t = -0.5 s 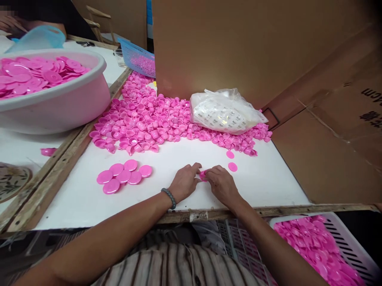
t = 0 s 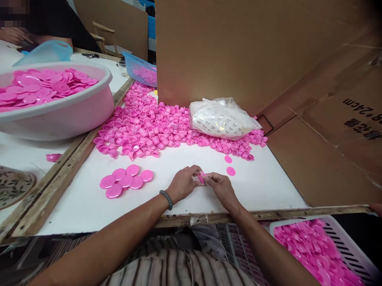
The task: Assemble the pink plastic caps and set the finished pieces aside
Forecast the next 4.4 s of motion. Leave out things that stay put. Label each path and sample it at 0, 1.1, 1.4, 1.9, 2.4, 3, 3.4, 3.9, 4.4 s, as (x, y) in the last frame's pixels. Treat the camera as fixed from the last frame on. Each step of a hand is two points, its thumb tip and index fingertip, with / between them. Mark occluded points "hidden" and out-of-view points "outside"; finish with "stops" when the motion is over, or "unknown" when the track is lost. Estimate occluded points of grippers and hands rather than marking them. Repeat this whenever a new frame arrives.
pink plastic disc: (201, 179) (193, 182) (192, 181) (194, 181) (153, 179) (139, 180) stops
pink plastic disc: (231, 171) (231, 171) (231, 171) (212, 171) (191, 170) (174, 172) (173, 171) (171, 169) (169, 169)
left hand: (203, 184)/(202, 174) (198, 178)/(188, 173) (197, 178)/(188, 173) (203, 185)/(199, 175) (154, 180)/(155, 175) (174, 176)/(174, 171) (175, 174)/(176, 173) (170, 172)/(168, 161) (167, 171)/(168, 161)
right hand: (204, 177)/(201, 180) (190, 185)/(191, 181) (194, 184)/(189, 181) (224, 172)/(223, 168) (186, 171)/(187, 172) (181, 155)/(181, 159) (164, 141)/(165, 139) (175, 161)/(173, 163) (173, 169)/(169, 171)

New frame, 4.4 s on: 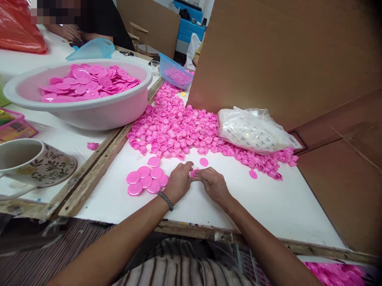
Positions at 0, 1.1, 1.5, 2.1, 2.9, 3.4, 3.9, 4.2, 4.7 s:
pink plastic disc: (193, 174) (198, 181) (199, 182) (199, 188) (143, 174) (150, 178) stops
pink plastic disc: (204, 162) (204, 162) (204, 162) (204, 162) (204, 162) (194, 172) (198, 176) (197, 176) (194, 174)
small pink plastic cap: hidden hidden hidden hidden hidden (206, 165) (209, 169) (200, 174) (195, 173)
left hand: (192, 177)/(195, 166) (203, 179)/(194, 173) (204, 180)/(194, 175) (205, 183)/(197, 181) (155, 169)/(149, 166) (196, 177)/(195, 173) (198, 170)/(197, 170) (199, 180)/(198, 166) (196, 178)/(199, 167)
right hand: (200, 176)/(194, 177) (199, 183)/(197, 182) (196, 186)/(202, 183) (199, 191)/(195, 185) (187, 157)/(186, 162) (210, 166)/(209, 166) (212, 169)/(210, 171) (207, 175)/(203, 179) (204, 179)/(197, 182)

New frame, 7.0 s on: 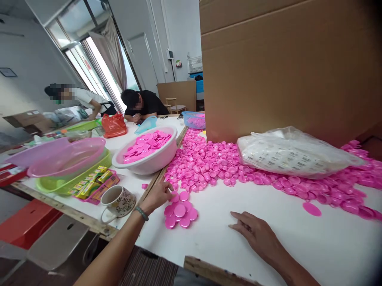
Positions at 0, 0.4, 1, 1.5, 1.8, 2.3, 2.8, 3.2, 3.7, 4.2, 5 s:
left hand: (178, 195)/(174, 193) (182, 184)/(172, 169) (223, 186)/(210, 165) (226, 184)/(222, 172) (191, 183)/(187, 179) unknown
right hand: (234, 224)/(229, 216) (233, 222)/(230, 216) (232, 220)/(237, 194) (251, 205)/(259, 189) (202, 210)/(199, 192) (240, 199)/(237, 189) (249, 200)/(238, 191) (239, 211)/(231, 199) (245, 214)/(229, 204) (242, 211)/(232, 206) (253, 226)/(247, 212)

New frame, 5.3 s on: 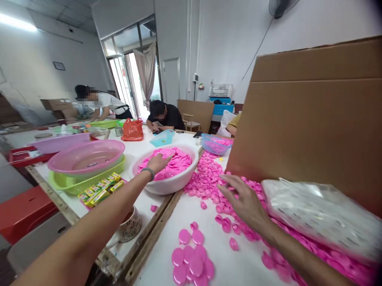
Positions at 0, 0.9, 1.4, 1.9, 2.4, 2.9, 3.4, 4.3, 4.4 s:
handful of pink plastic discs: hidden (160, 165) (182, 167) (219, 170) outside outside outside outside outside
left hand: (174, 156)/(166, 156) (165, 174)/(166, 163) unknown
right hand: (222, 186)/(218, 175) (165, 174)/(165, 164) unknown

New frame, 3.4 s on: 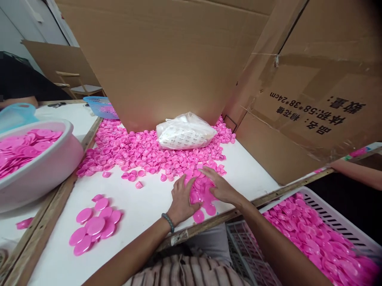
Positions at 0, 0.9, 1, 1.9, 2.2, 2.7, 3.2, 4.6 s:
handful of pink plastic discs: (201, 191) (192, 204) (195, 193) stops
pink plastic disc: hidden hidden hidden (161, 197) (158, 197) (143, 202) (145, 201) (149, 211)
left hand: (201, 202)/(195, 178) (189, 208)/(186, 184) (179, 201)/(175, 183) (148, 210)/(151, 200) (156, 203)/(158, 193) (146, 207)/(145, 194) (146, 204)/(144, 191) (149, 206)/(143, 202)
right hand: (213, 188)/(201, 170) (168, 165)/(162, 156) (170, 166)/(165, 161) (167, 192)/(162, 190) (166, 196)/(162, 198) (154, 179)/(154, 184) (151, 200)/(147, 203) (148, 215)/(148, 206)

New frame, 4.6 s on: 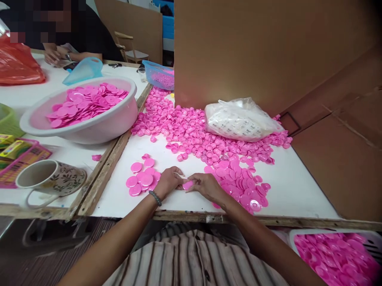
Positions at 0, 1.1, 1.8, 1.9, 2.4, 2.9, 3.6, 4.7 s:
pink plastic disc: hidden (196, 172) (186, 180) (186, 180) (188, 178) (190, 177) (185, 179) (182, 182)
small pink plastic cap: hidden (153, 139) (153, 139) (153, 139) (153, 139) (153, 139) (153, 140) (184, 178)
cluster of assembled pink caps: (143, 177) (143, 177) (133, 180) (129, 180) (115, 171) (119, 172) stops
left hand: (189, 181)/(183, 175) (183, 160)/(183, 154) (144, 190)/(120, 178) (142, 186)/(122, 173) (124, 185)/(118, 170) (182, 162)/(183, 160) (157, 151)/(156, 147) (182, 183)/(186, 170)
right hand: (187, 188)/(186, 180) (201, 168)/(197, 165) (149, 197)/(146, 174) (145, 192)/(139, 174) (154, 169)/(148, 157) (192, 178)/(187, 177) (191, 179)/(186, 174) (192, 182)/(187, 186)

